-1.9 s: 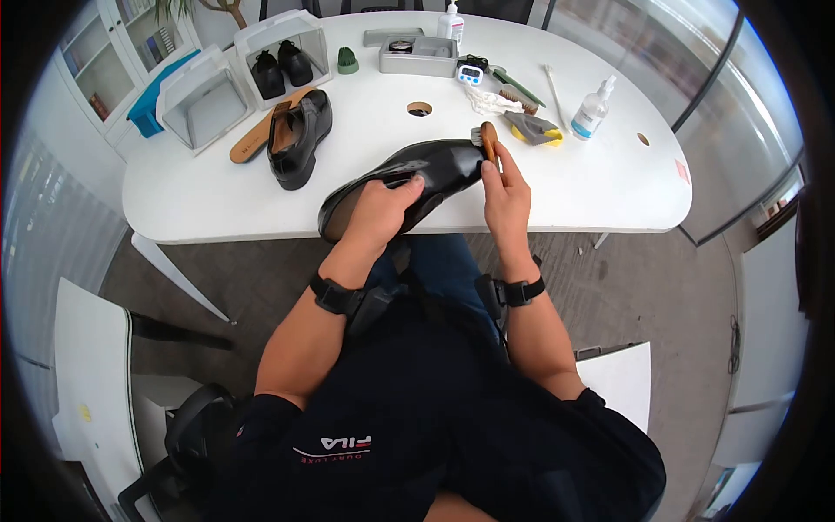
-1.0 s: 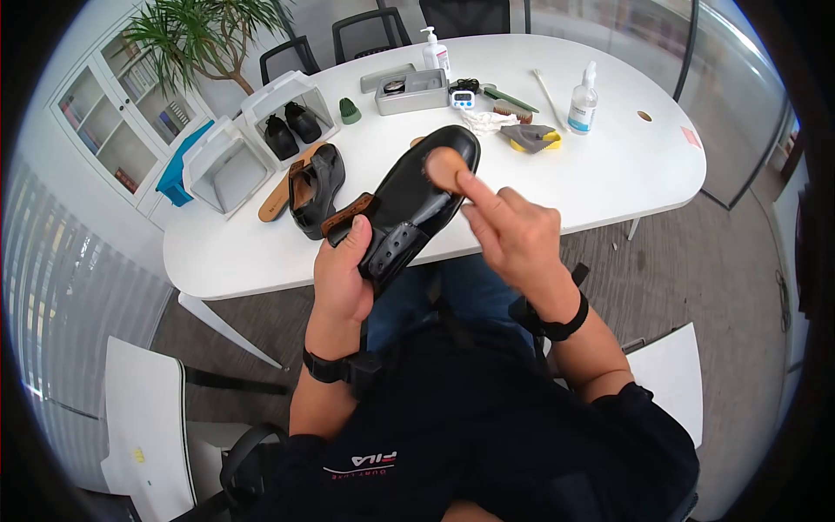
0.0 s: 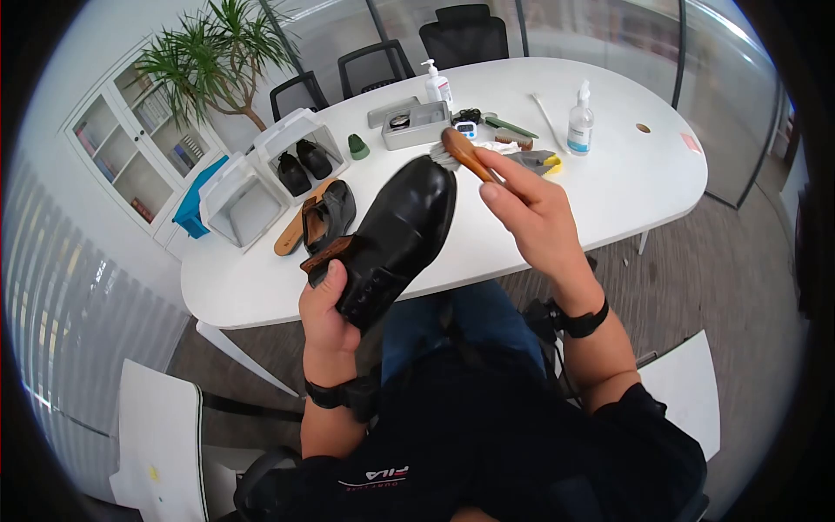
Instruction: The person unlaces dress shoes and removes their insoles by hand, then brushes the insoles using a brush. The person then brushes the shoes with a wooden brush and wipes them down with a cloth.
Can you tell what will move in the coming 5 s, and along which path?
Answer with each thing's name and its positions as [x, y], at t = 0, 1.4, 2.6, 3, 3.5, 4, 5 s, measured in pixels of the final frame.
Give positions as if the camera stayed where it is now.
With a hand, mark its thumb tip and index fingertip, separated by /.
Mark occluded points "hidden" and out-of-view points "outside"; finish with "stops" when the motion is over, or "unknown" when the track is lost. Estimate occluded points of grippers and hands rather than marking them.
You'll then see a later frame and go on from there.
black leather dress shoe: [393, 240] [373, 217] [340, 222] [343, 221] [363, 229] [363, 217] [390, 234]
round-headed wooden brush: [463, 153] [400, 229] [405, 248] [400, 238] [402, 236] [402, 263] [406, 240]
left hand: [332, 257]/[347, 236] [337, 227]/[368, 200] [318, 251]/[364, 204] [340, 258]/[376, 214] [341, 276]/[390, 222] [304, 261]/[360, 208] [430, 281]/[419, 276]
right hand: [481, 192]/[476, 155] [420, 262]/[408, 230] [423, 280]/[405, 252] [422, 266]/[404, 239] [422, 265]/[411, 231] [421, 289]/[409, 261] [432, 266]/[417, 232]

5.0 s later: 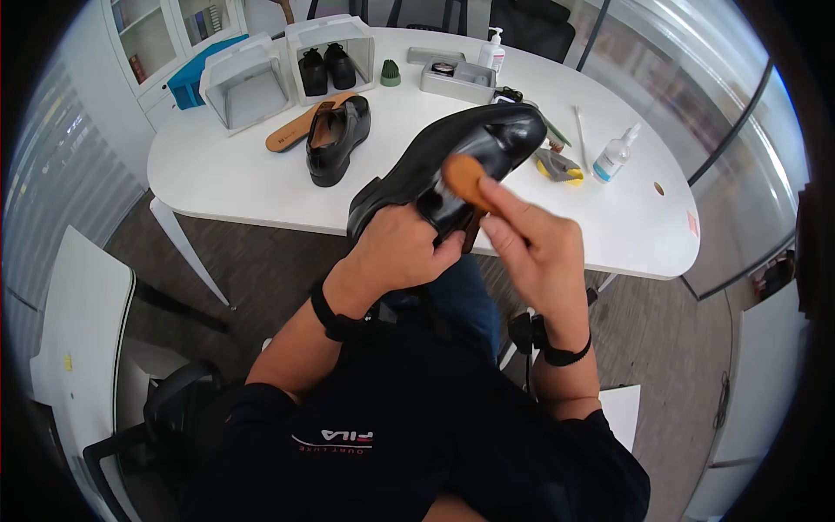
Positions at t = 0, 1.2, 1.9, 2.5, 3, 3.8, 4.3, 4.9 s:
black leather dress shoe: [434, 170] [456, 182] [457, 170] [443, 166] [416, 188] [408, 182] stops
round-headed wooden brush: [470, 184] [443, 205] [491, 178] [469, 185] [456, 190] [440, 215] [425, 178] [422, 171]
left hand: [458, 236]/[446, 227] [459, 252]/[462, 233] [441, 197]/[449, 188] [418, 183]/[429, 152] [363, 160]/[403, 146] [393, 164]/[407, 165] stops
right hand: [484, 223]/[487, 181] [469, 243]/[458, 209] [490, 216]/[501, 181] [475, 229]/[484, 190] [463, 228]/[469, 194] [447, 242]/[451, 217] [438, 200]/[440, 182] [430, 186]/[432, 171]

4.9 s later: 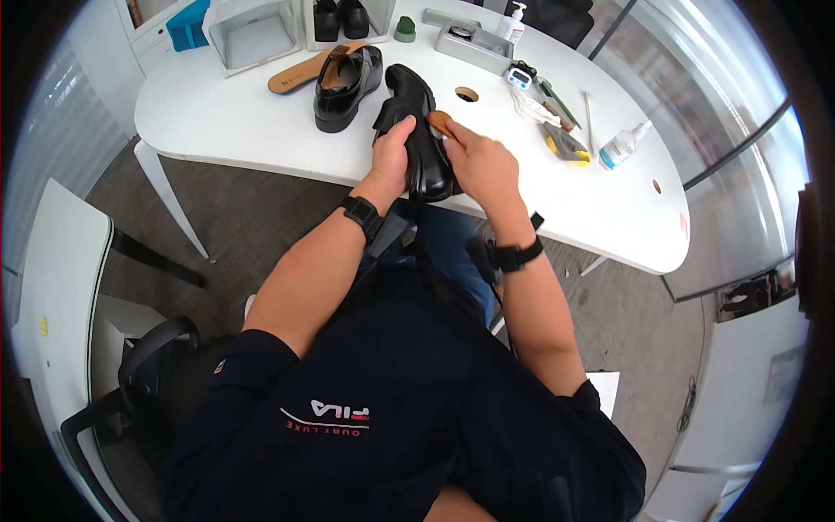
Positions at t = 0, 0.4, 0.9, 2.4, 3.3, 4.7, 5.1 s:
black leather dress shoe: [419, 134] [437, 157] [445, 163] [448, 160] [467, 139] [527, 145] [517, 128]
round-headed wooden brush: [442, 125] [466, 140] [483, 138] hidden [489, 191] [538, 160] [469, 228]
left hand: [411, 116]/[423, 120] [432, 131]/[446, 140] [442, 140]/[455, 151] [443, 138]/[454, 146] [412, 91]/[478, 99] [487, 127]/[522, 128] [469, 67]/[516, 93]
right hand: [450, 141]/[452, 127] [476, 165]/[477, 145] [497, 162]/[495, 140] [484, 87]/[475, 79] [492, 230]/[504, 190] [536, 210]/[557, 165] [499, 263]/[496, 226]

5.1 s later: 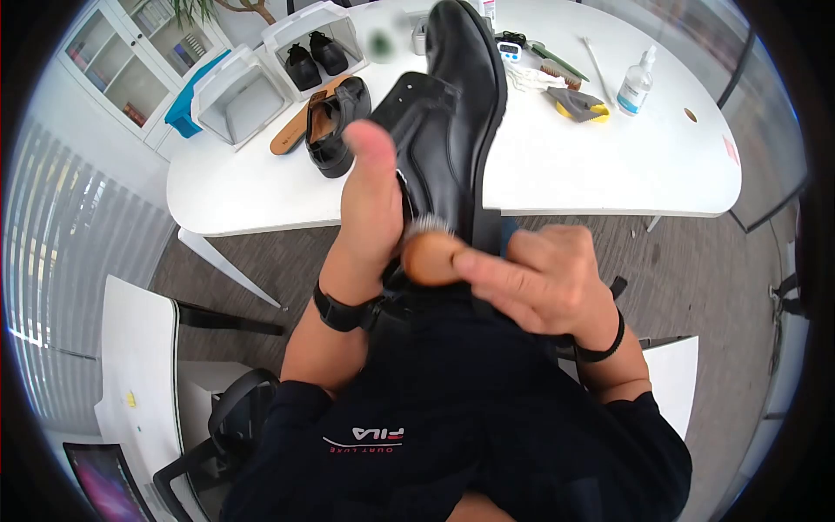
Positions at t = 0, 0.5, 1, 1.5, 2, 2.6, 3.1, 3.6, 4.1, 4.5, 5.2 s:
black leather dress shoe: [446, 141] [414, 114] [417, 105] [396, 82] [392, 111] [401, 137] [390, 141] [389, 137] [409, 146] [421, 156] [461, 169]
round-headed wooden brush: [441, 260] [457, 208] [459, 168] [483, 170] [452, 213] [437, 170] [468, 125] [458, 158] [476, 127] [493, 37] [545, 34]
left hand: [345, 116]/[443, 96] [401, 78]/[407, 73] [414, 125]/[377, 75] [301, 71]/[347, 33] [336, 155]/[387, 134] [399, 176]/[433, 170] [397, 181]/[406, 189] [396, 179]/[405, 184] [408, 170]/[404, 186] [417, 186]/[422, 204] [428, 194]/[421, 213]
right hand: [490, 284]/[464, 253] [484, 243]/[469, 209] [464, 212]/[458, 181] [483, 199]/[483, 149] [457, 258]/[473, 195] [471, 211]/[471, 162] [478, 191]/[478, 149] [472, 203]/[481, 151] [489, 187]/[493, 137] [513, 95]/[524, 47] [552, 68]/[540, 50]

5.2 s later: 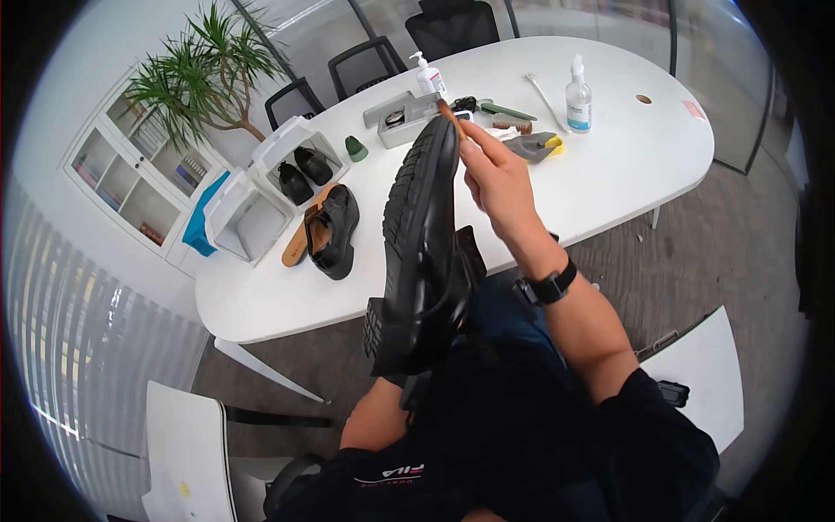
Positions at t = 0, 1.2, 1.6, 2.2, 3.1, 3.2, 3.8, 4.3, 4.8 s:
black leather dress shoe: [424, 252] [396, 219] [400, 231] [401, 246] [398, 247] [402, 244] [415, 248] [407, 250] [403, 248]
round-headed wooden brush: [450, 117] [409, 222] [410, 247] [435, 251] [415, 243] [429, 218] [421, 216] [415, 217] [429, 192]
left hand: [402, 280]/[402, 295] [437, 293]/[424, 251] [445, 284]/[430, 265] [455, 295]/[437, 280] [395, 232]/[415, 223] [396, 228]/[412, 219] [456, 247]/[440, 234] [454, 248]/[440, 240] [446, 249]/[428, 231]
right hand: [462, 146]/[454, 130] [437, 242]/[427, 208] [433, 263]/[423, 239] [442, 258]/[441, 240] [432, 253]/[427, 232] [440, 235]/[437, 213] [430, 245]/[426, 224] [429, 234]/[425, 211] [442, 207]/[442, 190]

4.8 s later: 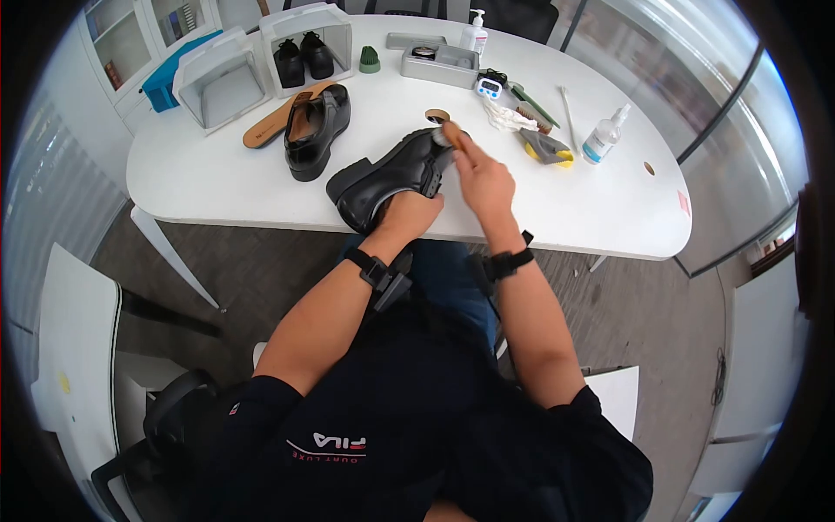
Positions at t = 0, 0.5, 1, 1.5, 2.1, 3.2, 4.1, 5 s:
black leather dress shoe: [393, 177] [386, 179] [392, 171] [390, 177] [407, 162] [412, 161] [451, 156] [422, 164]
round-headed wooden brush: [451, 136] [425, 139] [325, 212] [462, 128] [442, 154] [416, 211] [440, 204] [433, 228]
left hand: [440, 198]/[425, 172] [438, 194]/[428, 175] [437, 190]/[430, 170] [433, 194]/[421, 178] [426, 176]/[429, 176] [363, 167]/[413, 150] [381, 165]/[427, 156] [371, 177]/[403, 164]
right hand: [458, 155]/[463, 141] [433, 160]/[437, 142] [351, 220]/[340, 199] [462, 143]/[469, 130] [450, 180]/[458, 157] [439, 235]/[438, 202] [450, 238]/[458, 203] [455, 250]/[457, 217]

